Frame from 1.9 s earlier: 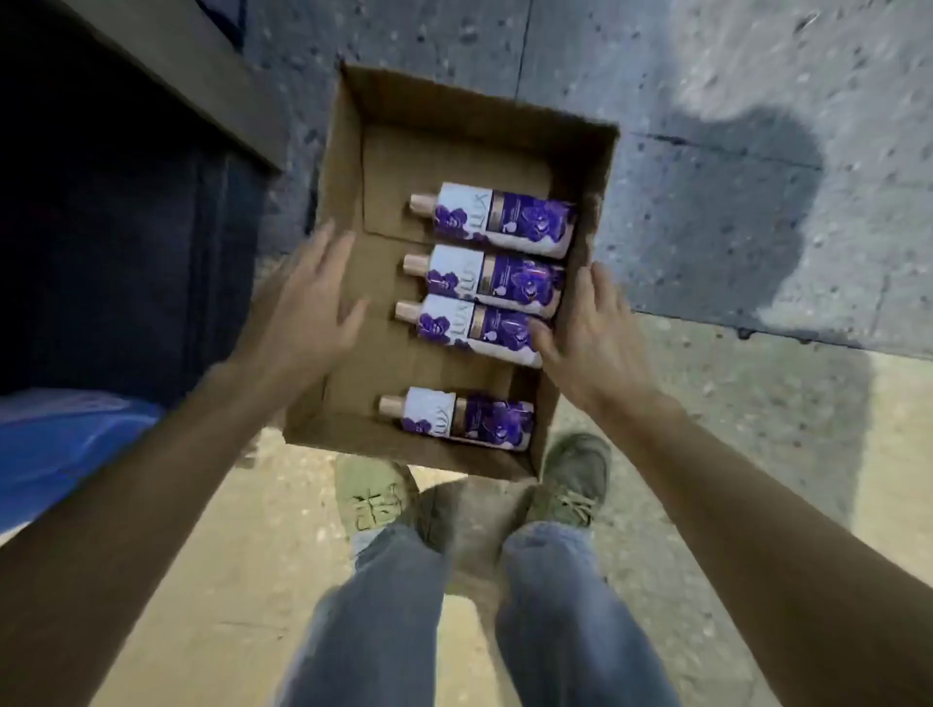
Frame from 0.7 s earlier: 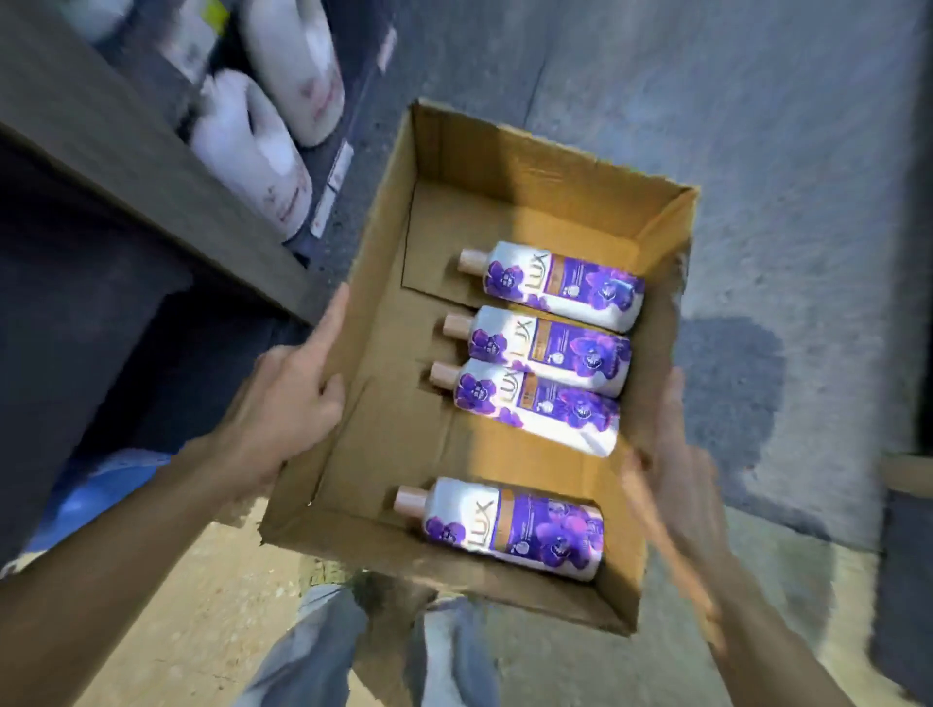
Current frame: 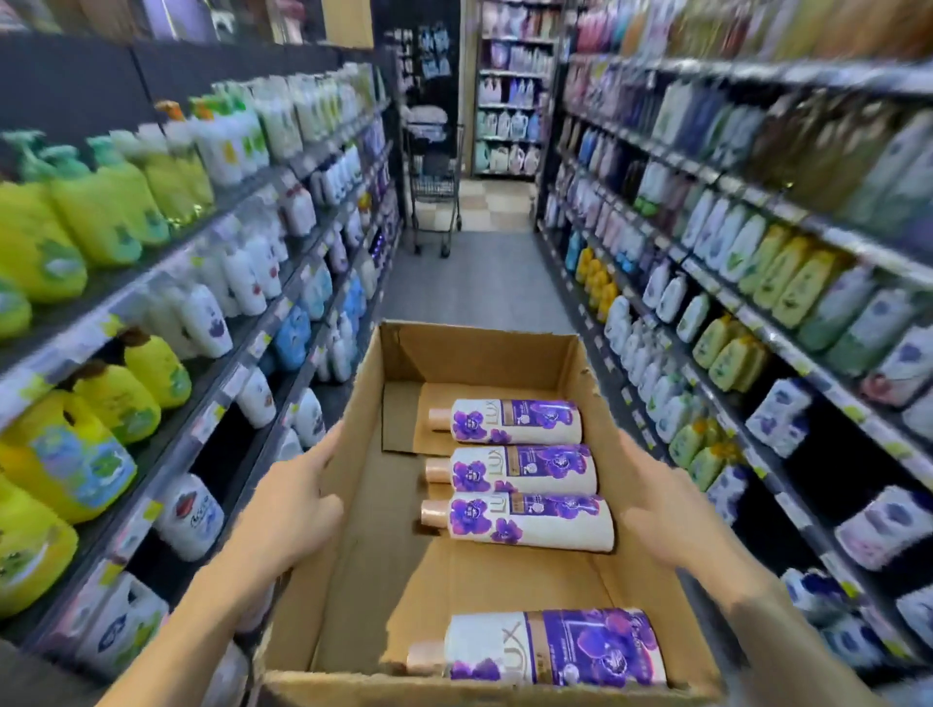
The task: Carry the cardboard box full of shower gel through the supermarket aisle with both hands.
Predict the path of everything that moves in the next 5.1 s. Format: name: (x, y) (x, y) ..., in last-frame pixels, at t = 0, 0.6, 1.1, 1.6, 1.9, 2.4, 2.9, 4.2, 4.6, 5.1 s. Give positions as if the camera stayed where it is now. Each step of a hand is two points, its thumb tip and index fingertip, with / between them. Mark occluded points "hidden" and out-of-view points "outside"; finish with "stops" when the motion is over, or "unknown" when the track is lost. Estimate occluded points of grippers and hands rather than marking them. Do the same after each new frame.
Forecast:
open cardboard box: (481, 518) (510, 268) (525, 204) (513, 170) (499, 151) (487, 131) (462, 122) (429, 136) (430, 157) (433, 172)
white and purple LUX bottle: (542, 650) (532, 265) (557, 188) (527, 157) (515, 136) (503, 117) (474, 110) (432, 127) (433, 150) (433, 168)
white and purple LUX bottle: (522, 519) (529, 247) (546, 184) (522, 159) (510, 140) (496, 120) (469, 113) (433, 128) (433, 150) (434, 167)
white and purple LUX bottle: (515, 471) (529, 239) (540, 183) (519, 163) (506, 145) (492, 126) (466, 119) (434, 137) (435, 159) (436, 176)
white and purple LUX bottle: (509, 421) (531, 221) (537, 174) (517, 157) (504, 141) (489, 123) (464, 116) (435, 136) (436, 158) (437, 174)
left hand: (322, 500)/(355, 406) (416, 225)/(436, 182) (464, 175)/(469, 148) (461, 155)/(464, 136) (458, 137)/(464, 116) (455, 121)/(463, 101) (434, 114)/(438, 99) (409, 133)/(409, 123) (411, 154)/(410, 146) (412, 173)/(411, 163)
right hand: (609, 507)/(596, 411) (600, 247)/(591, 206) (592, 178)/(583, 152) (551, 155)/(547, 138) (536, 141)/(530, 126) (515, 121)/(508, 109) (486, 114)/(481, 102) (443, 132)/(446, 123) (446, 155)/(448, 149) (446, 172)/(448, 166)

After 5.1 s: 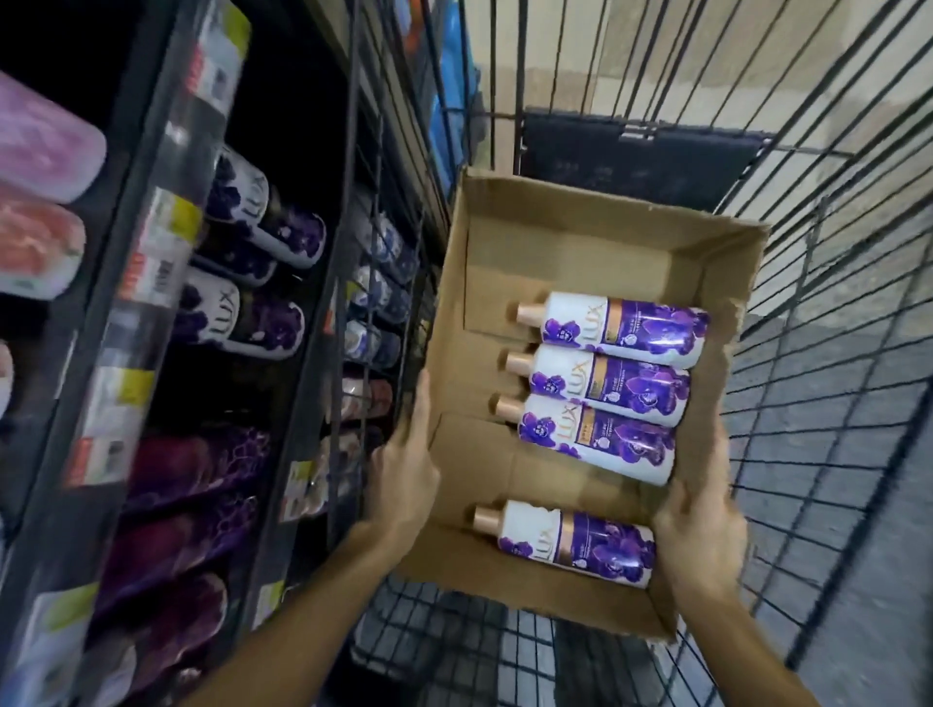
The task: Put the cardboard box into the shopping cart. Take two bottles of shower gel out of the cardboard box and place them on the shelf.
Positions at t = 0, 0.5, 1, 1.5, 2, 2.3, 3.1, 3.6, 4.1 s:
open cardboard box: (576, 401) (561, 441) (560, 433) (555, 444) stops
white and purple LUX bottle: (569, 541) (555, 556) (556, 553) (570, 554) (568, 514) (569, 514) outside hidden hidden
white and purple LUX bottle: (589, 436) (570, 464) (570, 461) (570, 463) (572, 464) (573, 464) outside hidden hidden
white and purple LUX bottle: (601, 383) (580, 420) stops
white and purple LUX bottle: (617, 327) (592, 372) stops
left hand: (416, 453)/(414, 370) (434, 469)/(436, 400) (463, 494)/(440, 425) (549, 521)/(528, 531) (565, 490)/(539, 506) (563, 494)/(537, 505) outside unknown
right hand: (675, 481)/(724, 422) (649, 500)/(678, 447) (634, 485)/(671, 437) (588, 462)/(581, 450) (574, 478)/(572, 440) (575, 481)/(564, 439) outside/(413, 679) unknown

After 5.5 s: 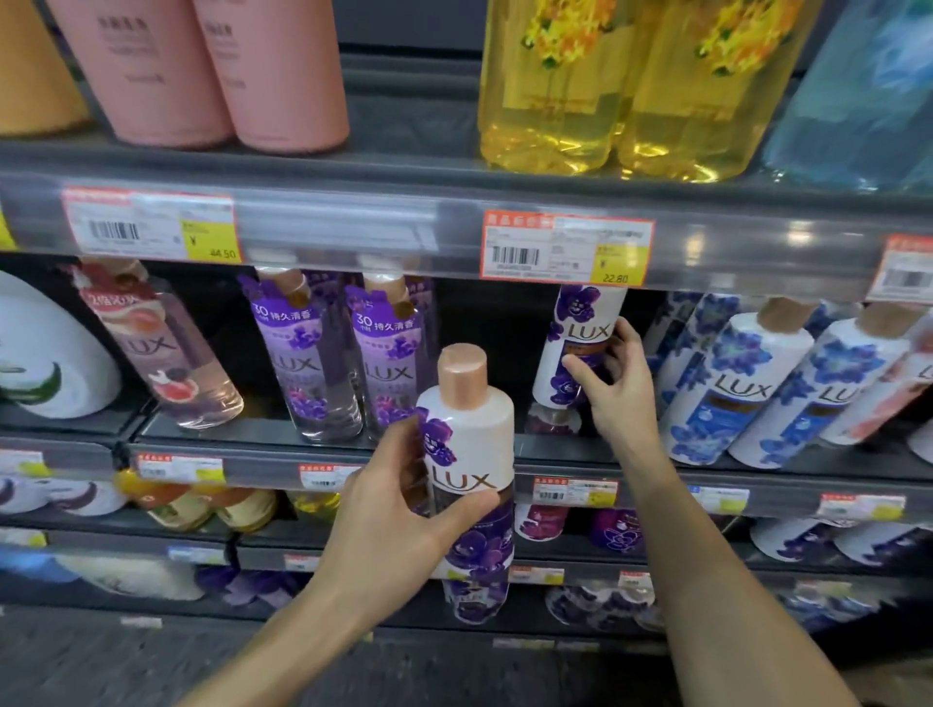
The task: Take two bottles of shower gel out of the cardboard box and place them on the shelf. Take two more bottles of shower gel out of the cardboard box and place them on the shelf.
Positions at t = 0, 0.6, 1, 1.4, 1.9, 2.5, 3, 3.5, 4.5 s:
white and purple LUX bottle: (468, 474) (484, 453) (496, 422) (501, 373) (511, 339) stops
left hand: (491, 503)/(451, 425) (512, 478)/(469, 408) (521, 443)/(477, 375) (526, 379)/(482, 336) (531, 342)/(495, 299) (525, 356)/(479, 304) (583, 439)/(546, 375) outside outside
right hand: (569, 362)/(608, 317) (574, 363)/(610, 319) (584, 407)/(619, 374) (578, 447)/(604, 415) (578, 447)/(604, 415) (577, 447)/(602, 417) (591, 455)/(617, 418) outside outside

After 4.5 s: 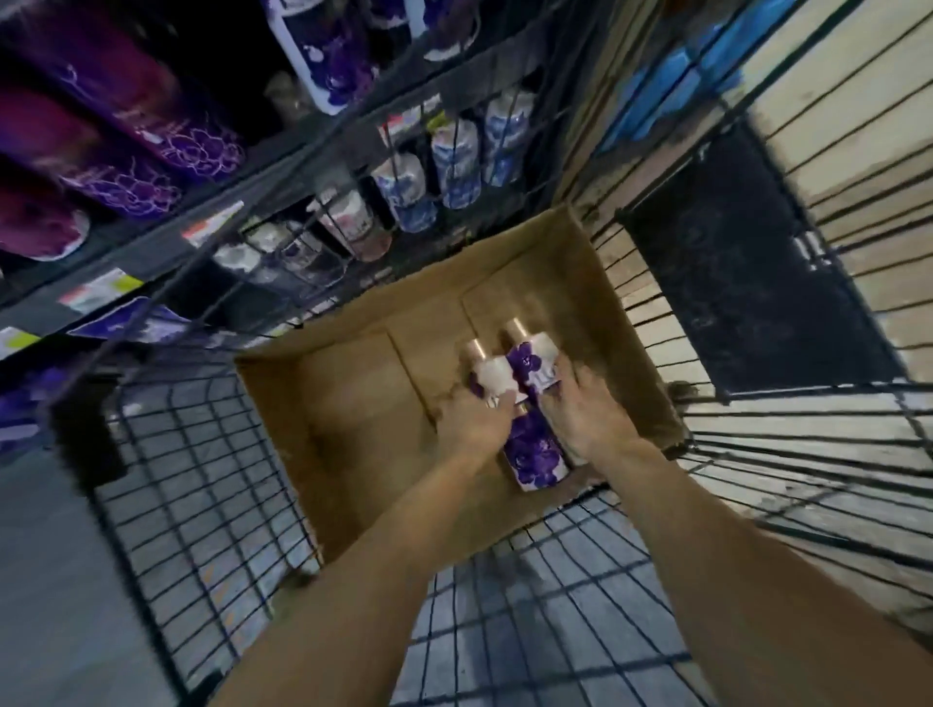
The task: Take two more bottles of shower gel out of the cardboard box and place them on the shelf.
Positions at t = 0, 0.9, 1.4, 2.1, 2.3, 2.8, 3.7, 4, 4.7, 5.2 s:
white and purple LUX bottle: (518, 418) (433, 415) outside hidden hidden outside outside outside outside outside
white and purple LUX bottle: (550, 391) (493, 398) outside hidden hidden outside outside stops
left hand: (513, 388)/(477, 392) (483, 424)/(432, 401) outside unknown
right hand: (542, 396)/(557, 354) (474, 418)/(516, 367) outside unknown

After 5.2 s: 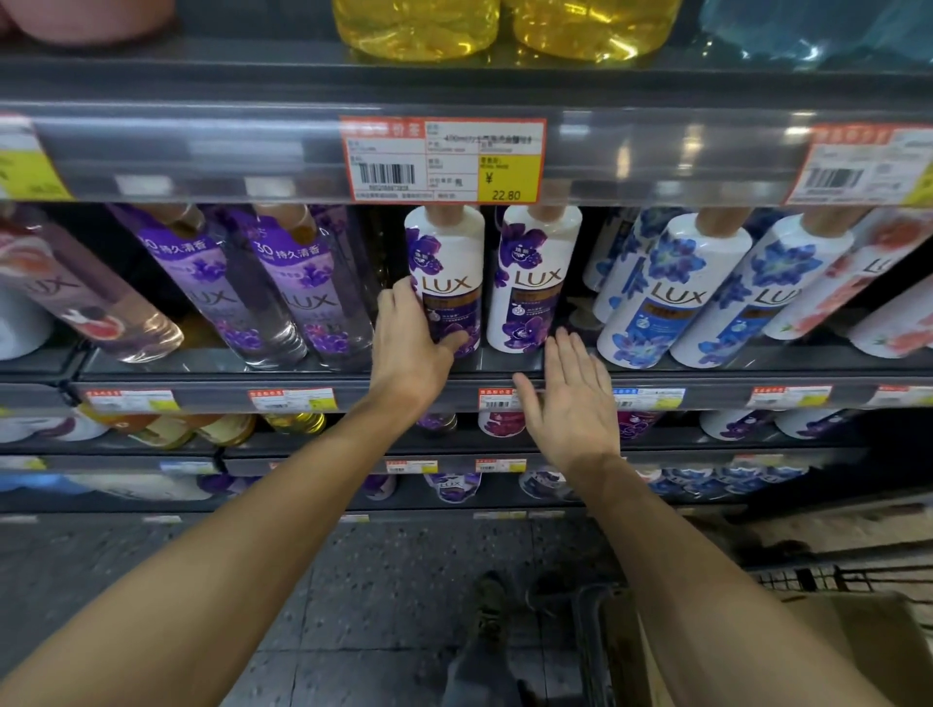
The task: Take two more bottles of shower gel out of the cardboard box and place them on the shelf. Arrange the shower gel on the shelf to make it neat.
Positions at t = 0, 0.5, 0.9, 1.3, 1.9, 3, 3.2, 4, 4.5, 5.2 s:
white and purple LUX bottle: (504, 229) (504, 229) (504, 229) (504, 229) (504, 229) (504, 229) (504, 229) (504, 229) (519, 190) (516, 190)
left hand: (463, 331)/(422, 283) (463, 328)/(423, 279) (472, 350)/(419, 288) (485, 363)/(414, 260) (458, 324)/(418, 236) (462, 323)/(443, 223) (463, 321)/(445, 224) (466, 226)/(442, 193) (517, 228)/(461, 190) (508, 304)/(464, 194)
right hand: (522, 372)/(556, 337) (522, 372)/(556, 337) (522, 373)/(556, 335) (514, 365)/(559, 311) (502, 300)/(584, 221) (505, 307)/(592, 227) (504, 305)/(592, 229) (604, 195)/(580, 173) (555, 154)/(568, 152) (548, 191)/(550, 159)

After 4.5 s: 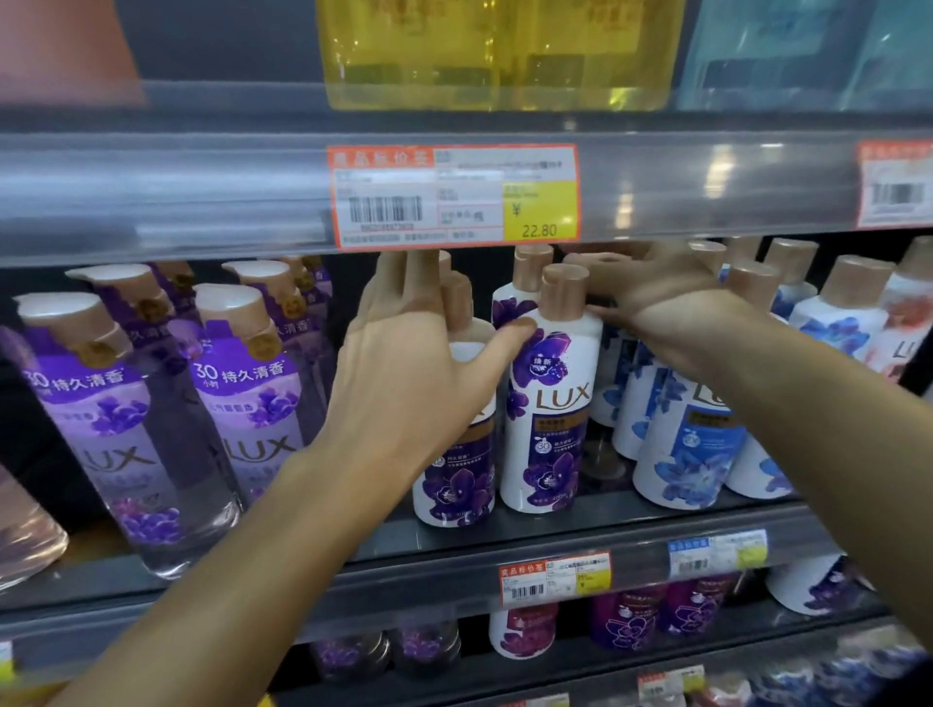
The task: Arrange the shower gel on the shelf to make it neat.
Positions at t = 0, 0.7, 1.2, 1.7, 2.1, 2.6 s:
left hand: (534, 317)/(461, 289) (535, 418)/(465, 293) (540, 402)/(461, 276) (480, 412)/(456, 263) (479, 409)/(460, 276) (470, 399)/(448, 261)
right hand: (551, 261)/(560, 264) (549, 301)/(540, 279) (551, 313)/(531, 288) (594, 319)/(564, 286) (560, 345)/(565, 297) (557, 346)/(566, 293)

